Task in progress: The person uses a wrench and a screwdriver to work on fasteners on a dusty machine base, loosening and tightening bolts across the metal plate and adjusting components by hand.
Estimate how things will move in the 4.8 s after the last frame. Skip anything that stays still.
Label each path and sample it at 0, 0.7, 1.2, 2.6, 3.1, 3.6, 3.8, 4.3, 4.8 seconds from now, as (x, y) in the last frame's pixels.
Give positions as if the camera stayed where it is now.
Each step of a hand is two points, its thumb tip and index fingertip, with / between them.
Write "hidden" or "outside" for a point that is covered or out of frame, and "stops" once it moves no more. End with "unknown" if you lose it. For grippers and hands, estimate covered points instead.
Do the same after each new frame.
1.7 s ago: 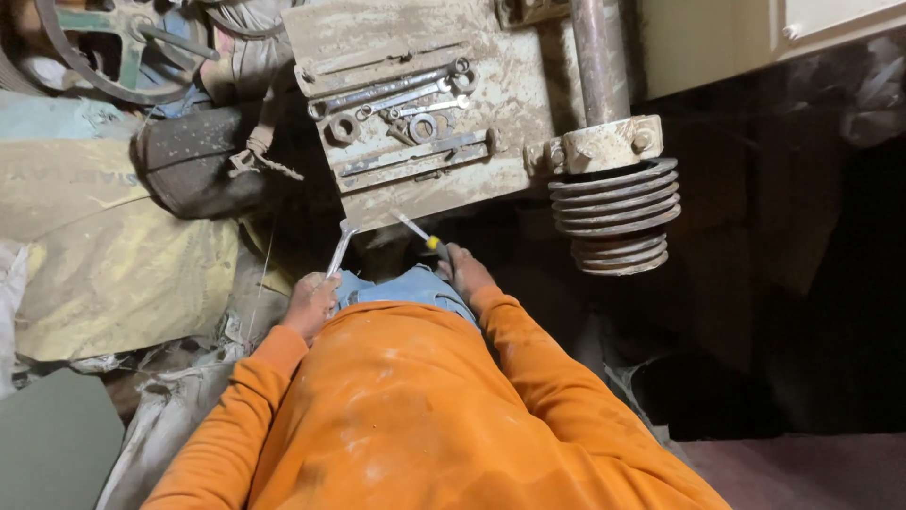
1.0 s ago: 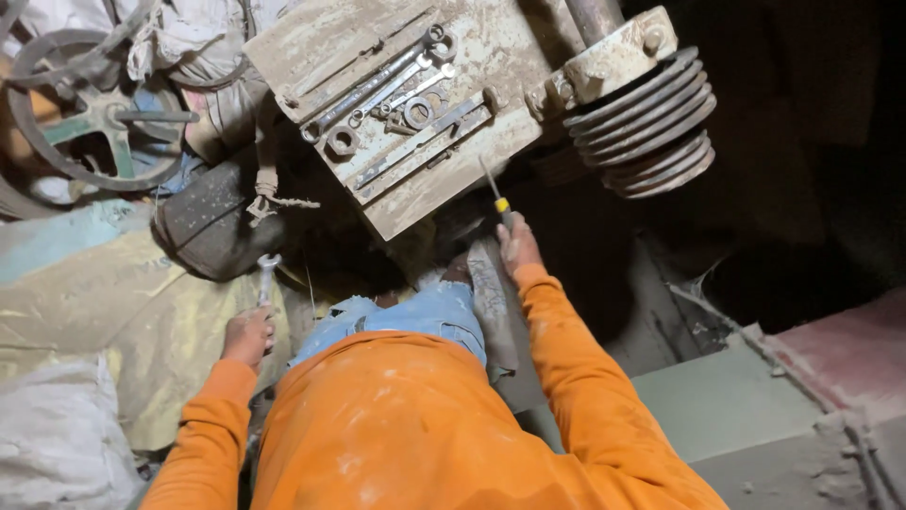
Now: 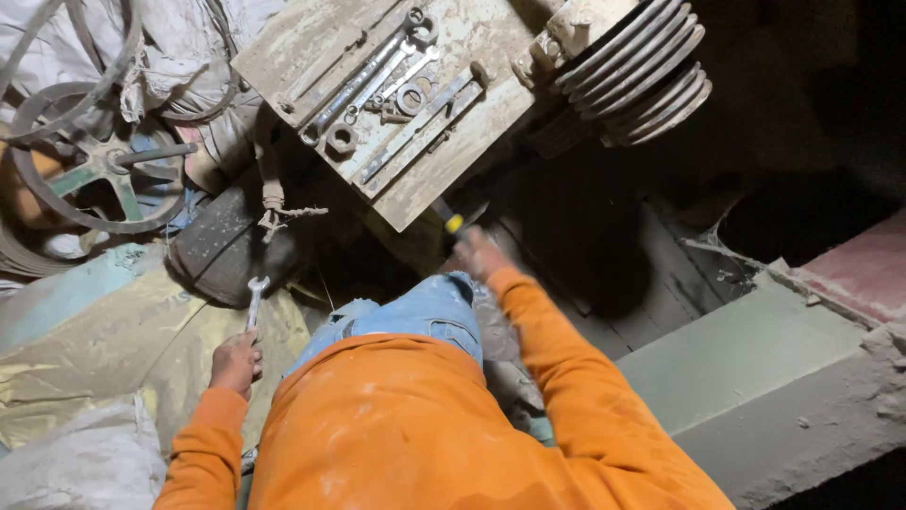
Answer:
silver combination wrench: (253, 312) (266, 303) (273, 302) (278, 317) (272, 309) (282, 307) (288, 307) (278, 310) (302, 296)
yellow and grey handled screwdriver: (454, 224) (450, 223) (462, 214) (367, 234) (450, 219) (462, 238) (436, 255) (432, 261) (436, 246)
left hand: (253, 332)/(260, 340) (266, 324)/(275, 332) (276, 321)/(283, 330) (278, 330)/(285, 335) (274, 324)/(281, 333) (282, 326)/(291, 333) (289, 325)/(295, 333) (280, 327)/(287, 334) (303, 317)/(305, 329)
right hand: (459, 248)/(467, 237) (446, 251)/(456, 242) (453, 243)/(464, 235) (369, 243)/(380, 236) (460, 247)/(462, 229) (477, 258)/(481, 240) (456, 274)/(453, 258) (450, 278)/(448, 260) (452, 271)/(450, 254)

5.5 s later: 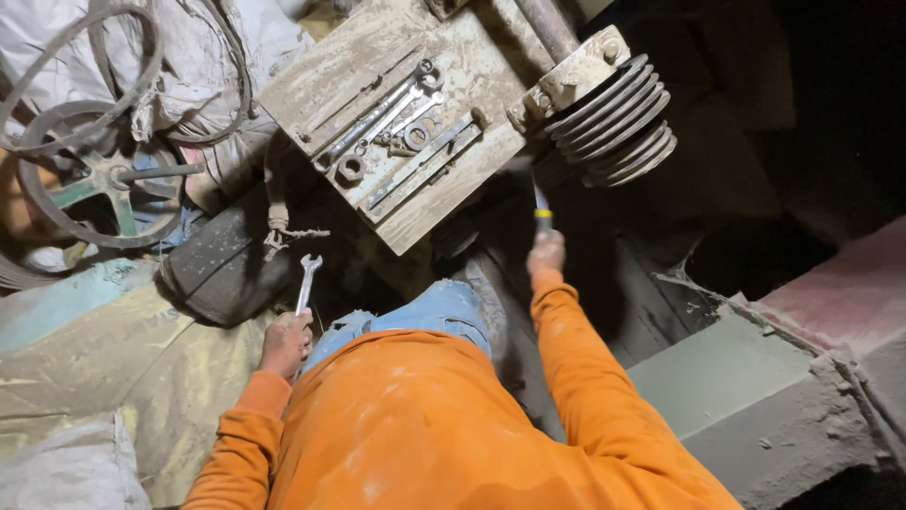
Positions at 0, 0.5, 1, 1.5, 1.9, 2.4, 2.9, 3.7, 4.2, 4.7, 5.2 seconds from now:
silver combination wrench: (304, 290) (321, 275) (364, 246) (411, 212) (352, 226) (317, 190) (262, 119) (287, 131) (308, 142) (348, 94) (349, 105)
yellow and grey handled screwdriver: (542, 214) (537, 200) (537, 200) (405, 245) (356, 281) (302, 252) (185, 265) (176, 224) (172, 229) (171, 253) (186, 269)
left hand: (307, 311)/(311, 323) (322, 299)/(325, 312) (370, 268)/(374, 279) (434, 230)/(428, 243) (380, 267)/(386, 267) (346, 262)/(334, 250) (207, 266)/(207, 271) (168, 231)/(190, 243) (167, 240)/(187, 248) (166, 266)/(184, 274) (185, 280)/(201, 285)
right hand: (543, 232)/(546, 230) (527, 210)/(531, 208) (540, 206)/(546, 212) (455, 254)/(433, 238) (405, 268)/(401, 273) (325, 235)/(314, 236) (284, 138)/(295, 142) (294, 156)/(307, 175) (313, 164)/(321, 177) (349, 105)/(350, 129) (355, 119)/(358, 126)

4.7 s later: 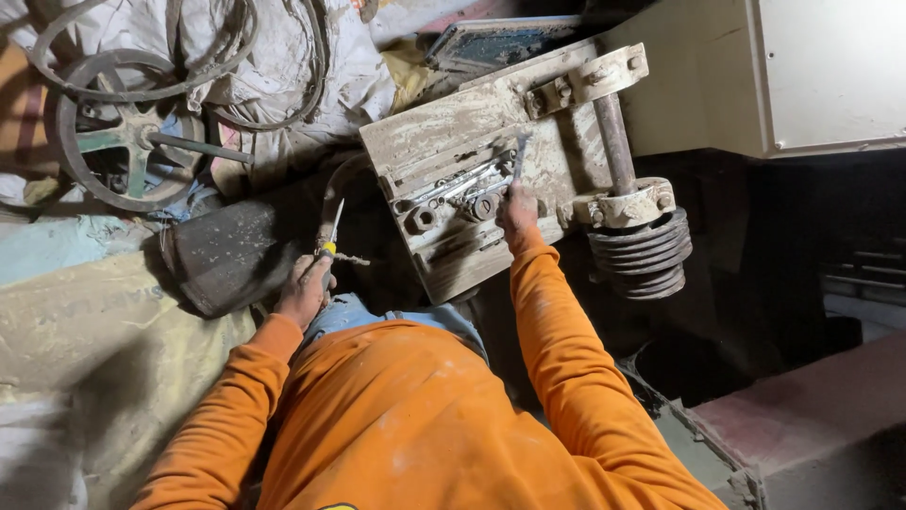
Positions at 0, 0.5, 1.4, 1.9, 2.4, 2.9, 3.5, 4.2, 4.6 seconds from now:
silver combination wrench: (517, 170) (506, 175) (505, 152) (507, 167) (473, 191) (449, 194) (459, 184) (347, 342) (314, 374)
yellow and grey handled screwdriver: (328, 248) (339, 267) (386, 313) (386, 304) (377, 305) (378, 305) (378, 310) (344, 307) (306, 345)
left hand: (324, 259)/(329, 269) (337, 277)/(343, 285) (386, 327)/(390, 328) (386, 318)/(391, 318) (376, 317)/(382, 320) (378, 318)/(384, 323) (378, 321)/(384, 324) (347, 318)/(356, 316) (312, 355)/(322, 355)
right hand: (513, 178)/(505, 195) (509, 188)/(502, 191) (505, 168)/(497, 169) (514, 179)/(509, 179) (488, 205)/(487, 209) (471, 205)/(465, 216) (482, 194)/(477, 204) (422, 270)/(421, 266) (456, 161)/(462, 158)

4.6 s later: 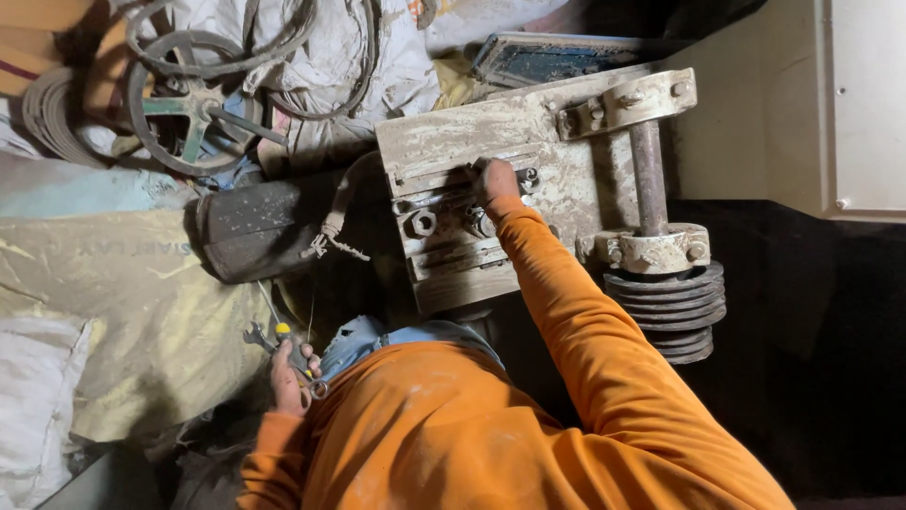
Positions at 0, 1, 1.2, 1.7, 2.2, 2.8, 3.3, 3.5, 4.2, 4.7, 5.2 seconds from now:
silver combination wrench: (285, 361) (288, 353) (287, 352) (288, 349) (289, 354) (290, 346) (289, 345) (290, 342) (304, 333) (299, 337) (315, 338)
yellow and grey handled screwdriver: (283, 330) (287, 323) (287, 323) (290, 319) (290, 322) (291, 315) (293, 313) (295, 309) (310, 301) (303, 304) (320, 305)
small dark bolt: hidden hidden hidden (472, 170) (464, 175) hidden hidden hidden hidden (492, 185) (499, 173)
left hand: (286, 341)/(297, 344) (290, 337)/(302, 337) (290, 337)/(301, 337) (292, 333)/(304, 334) (292, 335)/(304, 334) (292, 328)/(303, 328) (296, 325)/(305, 329) (295, 321)/(306, 325) (311, 315)/(321, 317) (304, 317)/(315, 319) (323, 319)/(332, 322)
right hand: (466, 173)/(474, 170) (468, 167)/(472, 167) (474, 162)/(479, 164) (465, 170)/(470, 168) (467, 175)/(471, 169) (457, 166)/(460, 162) (476, 175)/(462, 182) (491, 171)/(469, 168) (467, 167)/(456, 170) (486, 182)/(489, 185) (499, 181)/(506, 185)

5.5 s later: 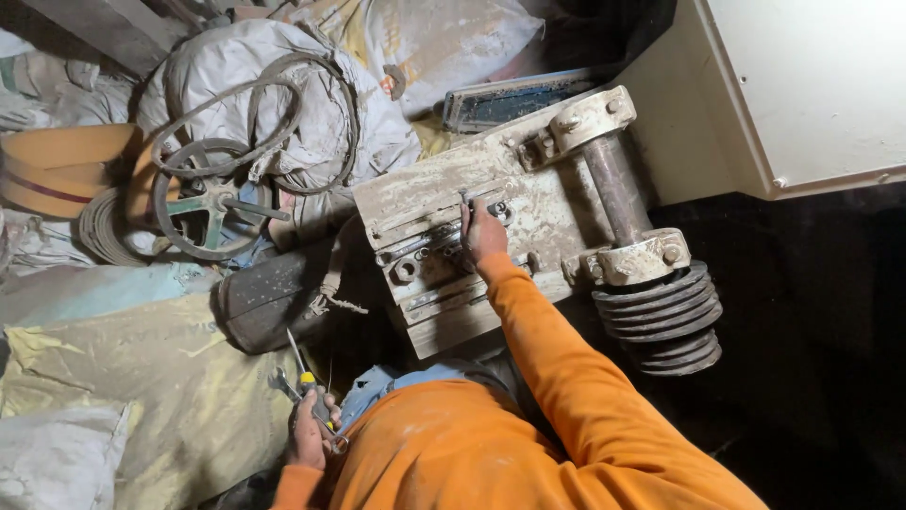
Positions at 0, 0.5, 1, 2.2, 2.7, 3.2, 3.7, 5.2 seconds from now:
silver combination wrench: (306, 411) (281, 421) (280, 409) (275, 431) (312, 375) (399, 298) (439, 269) (373, 313)
yellow and grey handled screwdriver: (307, 378) (277, 388) (279, 378) (274, 398) (310, 348) (382, 289) (365, 309) (364, 322)
small dark bolt: (464, 200) (471, 145) (484, 167) stops
left hand: (311, 390)/(323, 390) (282, 399)/(294, 397) (280, 391)/(293, 391) (275, 409)/(289, 407) (322, 363)/(330, 363) (383, 297)/(381, 303) (368, 319)/(374, 324) (365, 329)/(373, 338)
right hand: (464, 207)/(473, 210) (488, 140)/(490, 140) (413, 203)/(413, 184) (370, 252)/(370, 250) (342, 341)/(358, 339) (412, 319)/(412, 334) (433, 284)/(428, 296) (381, 342)/(383, 343)

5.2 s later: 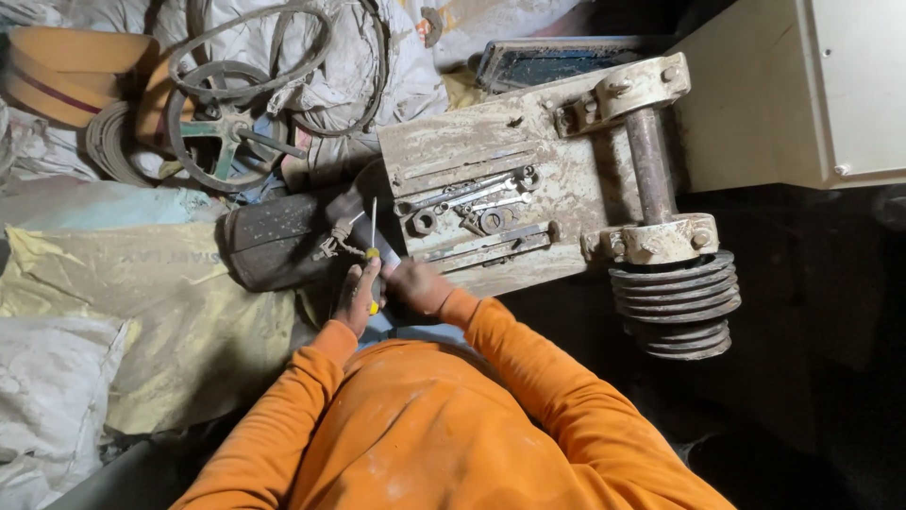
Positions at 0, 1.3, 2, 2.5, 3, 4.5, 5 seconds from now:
silver combination wrench: (382, 248) (323, 318) (316, 314) (309, 312) (316, 307) (320, 316) (317, 324)
yellow and grey handled screwdriver: (372, 255) (332, 289) (329, 287) (321, 283) (328, 278) (331, 286) (329, 293)
left hand: (372, 261)/(379, 273) (330, 304)/(344, 307) (325, 301)/(340, 305) (317, 299)/(332, 303) (324, 294)/(339, 299) (328, 302)/(344, 307) (325, 310)/(340, 315)
right hand: (387, 276)/(388, 280) (418, 191)/(414, 180) (423, 176)/(431, 175) (444, 175)/(448, 173) (461, 164)/(475, 168) (468, 168)/(473, 165) (475, 165)/(484, 168)

